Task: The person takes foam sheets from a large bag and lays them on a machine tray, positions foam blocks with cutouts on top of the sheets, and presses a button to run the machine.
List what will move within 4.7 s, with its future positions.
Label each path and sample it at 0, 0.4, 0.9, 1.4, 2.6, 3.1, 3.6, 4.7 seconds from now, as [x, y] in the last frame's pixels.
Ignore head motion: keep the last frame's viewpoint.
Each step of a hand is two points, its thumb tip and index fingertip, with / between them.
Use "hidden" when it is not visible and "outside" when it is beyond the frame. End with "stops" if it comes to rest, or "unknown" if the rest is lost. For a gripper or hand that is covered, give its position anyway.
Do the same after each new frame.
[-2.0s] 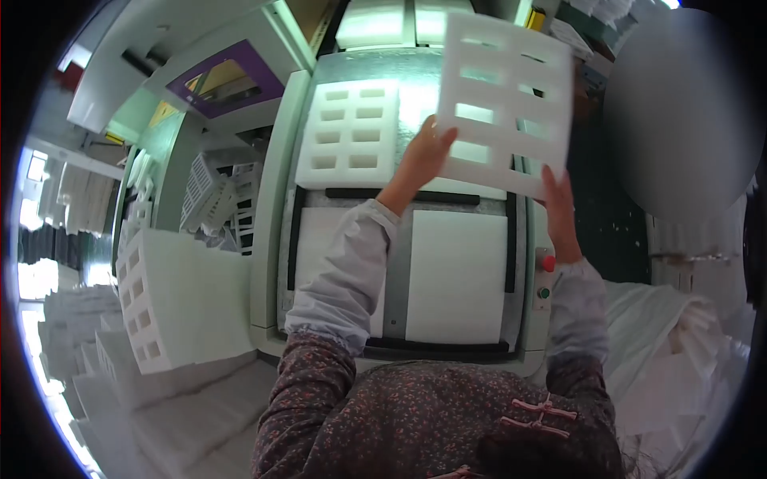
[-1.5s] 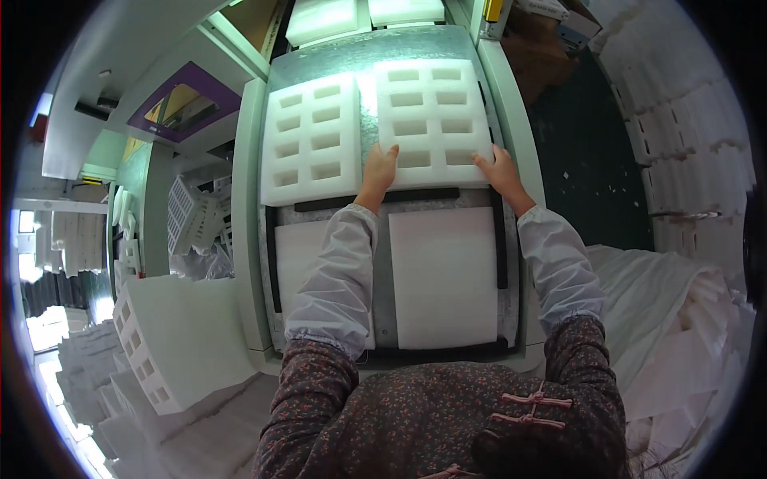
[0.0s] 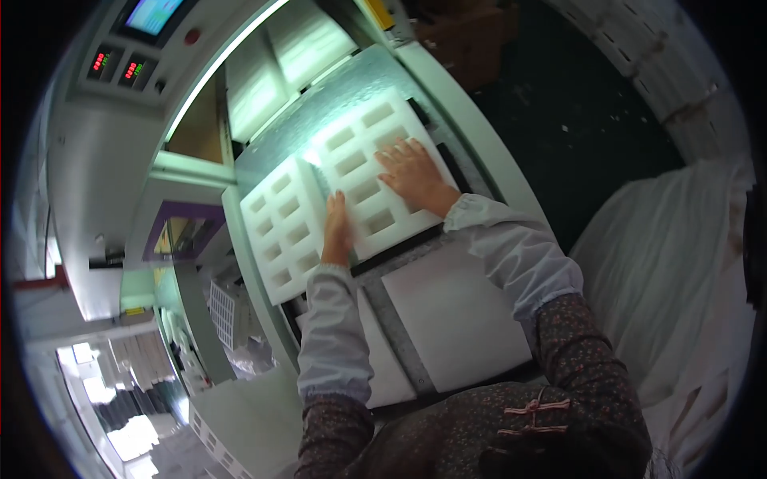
white foam block with cutouts: [218, 447] [218, 447] [224, 452] [212, 435] [342, 369] [341, 372] [338, 378] [351, 352]
left hand: [338, 195]/[347, 193] [344, 193]/[353, 195] [231, 449]/[218, 453] [258, 463]/[240, 463] [327, 406]/[333, 403] [332, 403]/[334, 398] [331, 404]/[335, 400] [296, 439]/[284, 433]
right hand: [382, 175]/[380, 152] [386, 175]/[378, 156] [391, 167]/[379, 149] [311, 436]/[294, 411] [368, 363]/[385, 353] [371, 361]/[386, 354] [371, 362]/[384, 354] [373, 356]/[384, 341]

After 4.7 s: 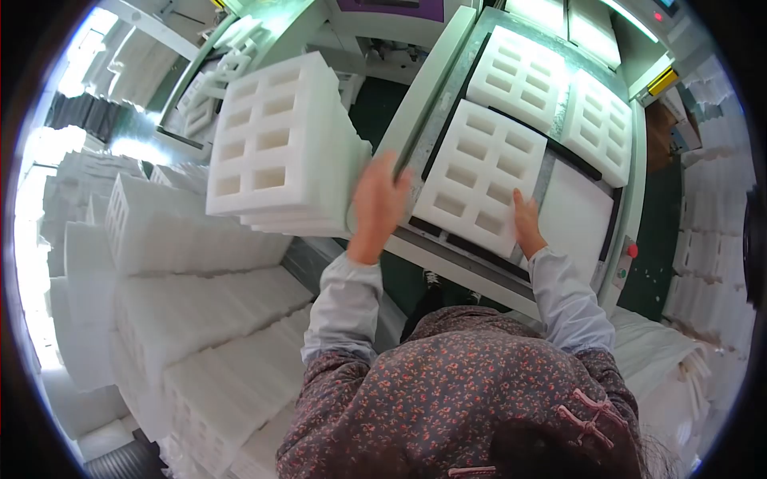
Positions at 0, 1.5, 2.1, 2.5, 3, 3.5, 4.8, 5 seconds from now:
white foam block with cutouts: [261, 138] [595, 235] [593, 233] [591, 230] [583, 228] [584, 229] [590, 228] [590, 228]
left hand: [404, 179]/[390, 163] [545, 240]/[542, 223] [541, 241]/[539, 224] [542, 229]/[534, 211] [555, 199]/[545, 202] [559, 199]/[556, 202] [523, 166]/[512, 137] [495, 179]/[489, 150]
right hand: [516, 192]/[517, 193] [606, 265]/[603, 257] [601, 267]/[600, 258] [601, 267]/[604, 259] [602, 269]/[609, 260] [598, 281]/[605, 273] [596, 231]/[599, 214] [533, 184]/[540, 175]

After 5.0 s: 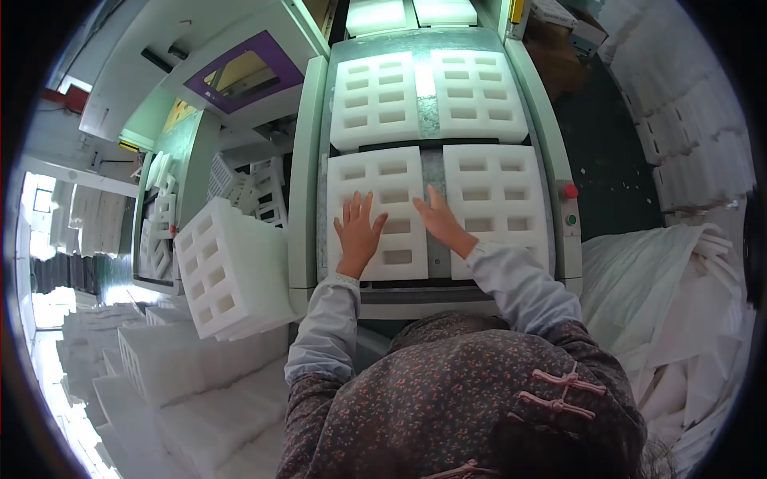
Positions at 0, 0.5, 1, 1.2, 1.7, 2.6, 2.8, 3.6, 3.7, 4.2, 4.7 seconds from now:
left hand: [385, 217]/[368, 194] [388, 228]/[378, 205] [385, 227]/[376, 204] [344, 237]/[326, 220] [316, 280]/[303, 271] [437, 438]/[445, 435] [441, 437]/[448, 435] [480, 423]/[485, 421] unknown
right hand: [418, 202]/[429, 186] [413, 201]/[420, 191] [419, 205]/[428, 184] [520, 207]/[528, 182] [571, 233]/[575, 219] [520, 447]/[530, 448] [567, 464]/[579, 466] outside outside outside unknown

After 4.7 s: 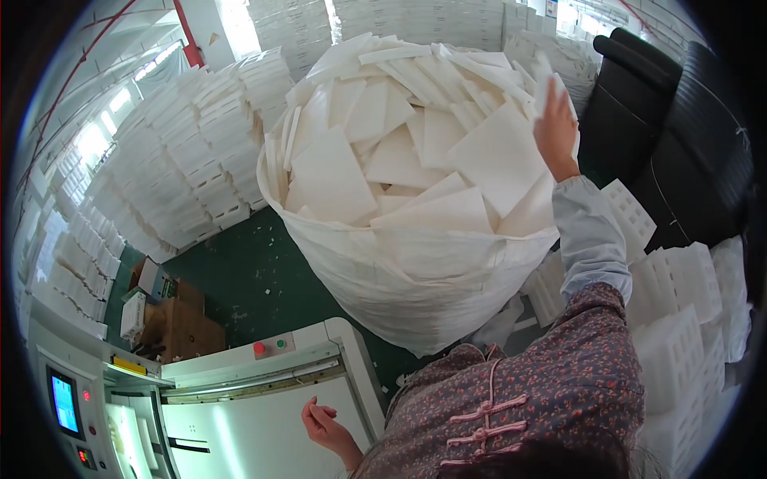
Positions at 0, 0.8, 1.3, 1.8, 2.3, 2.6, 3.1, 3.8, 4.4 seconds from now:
stack of white foam sheets: [545, 102] [341, 327] [312, 339] [285, 349] [287, 373] [273, 375] [339, 380] [268, 376] [290, 385]
pair of white foam sheets: [434, 211] [434, 211] [409, 213] [306, 161] hidden hidden hidden hidden hidden
left hand: [313, 408]/[317, 400] [322, 388]/[316, 372] unknown
right hand: [546, 121]/[553, 85] [363, 249]/[345, 228] [436, 224]/[433, 200] [396, 128]/[383, 120] [322, 326]/[306, 319] [328, 353]/[302, 332] [383, 380]/[354, 361] [340, 375]/[308, 336] [285, 334]/[264, 297]

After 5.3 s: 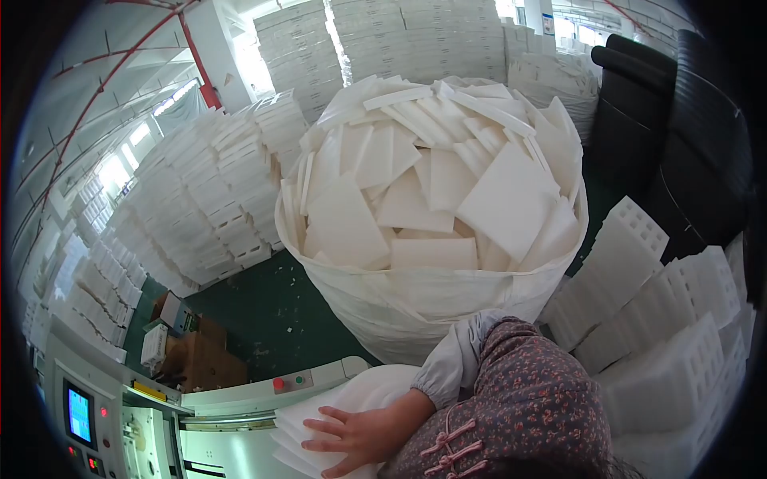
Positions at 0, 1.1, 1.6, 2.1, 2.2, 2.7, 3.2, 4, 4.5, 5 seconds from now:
stack of white foam sheets: [348, 422] [300, 424] [281, 426] [245, 433] [244, 433] [253, 418] [266, 440] [286, 426] [283, 434] outside
left hand: [327, 443]/[305, 457] [298, 455]/[285, 449] [289, 453]/[272, 458] [269, 463]/[252, 466] [267, 464]/[250, 468] [263, 471]/[246, 463] outside/[272, 478] [281, 478]/[282, 462] [275, 478]/[285, 465] outside
right hand: [352, 464]/[322, 472] [333, 406]/[307, 374] [330, 420]/[310, 381] [318, 453]/[288, 415] [316, 455]/[285, 416] [288, 405]/[267, 366] [293, 413]/[270, 383] [311, 396]/[300, 377] [320, 413]/[310, 397] [286, 460]/[278, 456]

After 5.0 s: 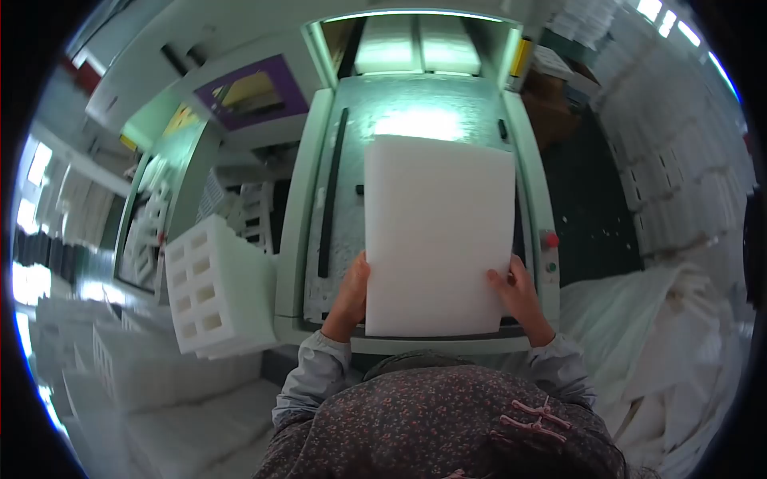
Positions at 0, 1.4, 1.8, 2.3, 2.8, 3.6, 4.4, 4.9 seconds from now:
stack of white foam sheets: [437, 236] [286, 202] [327, 216] [331, 196] [341, 188] [381, 252] [196, 261] [251, 251]
white foam sheet: hidden hidden [360, 196] [474, 133] [466, 146] stops
white foam sheet: hidden hidden hidden hidden hidden [383, 248] [378, 256] [370, 258]
left hand: [374, 264]/[388, 255] [260, 249]/[262, 245] [304, 244]/[309, 241] [306, 233]/[305, 232] [317, 225]/[313, 223] [328, 270]/[336, 270] [206, 337]/[205, 329] [236, 320]/[239, 314]
right hand: [493, 274]/[492, 256] [394, 152]/[400, 134] [412, 184]/[409, 184] [497, 135]/[499, 132] [473, 165]/[468, 154] [439, 257]/[434, 246] [420, 261]/[421, 254] [407, 251]/[412, 246]

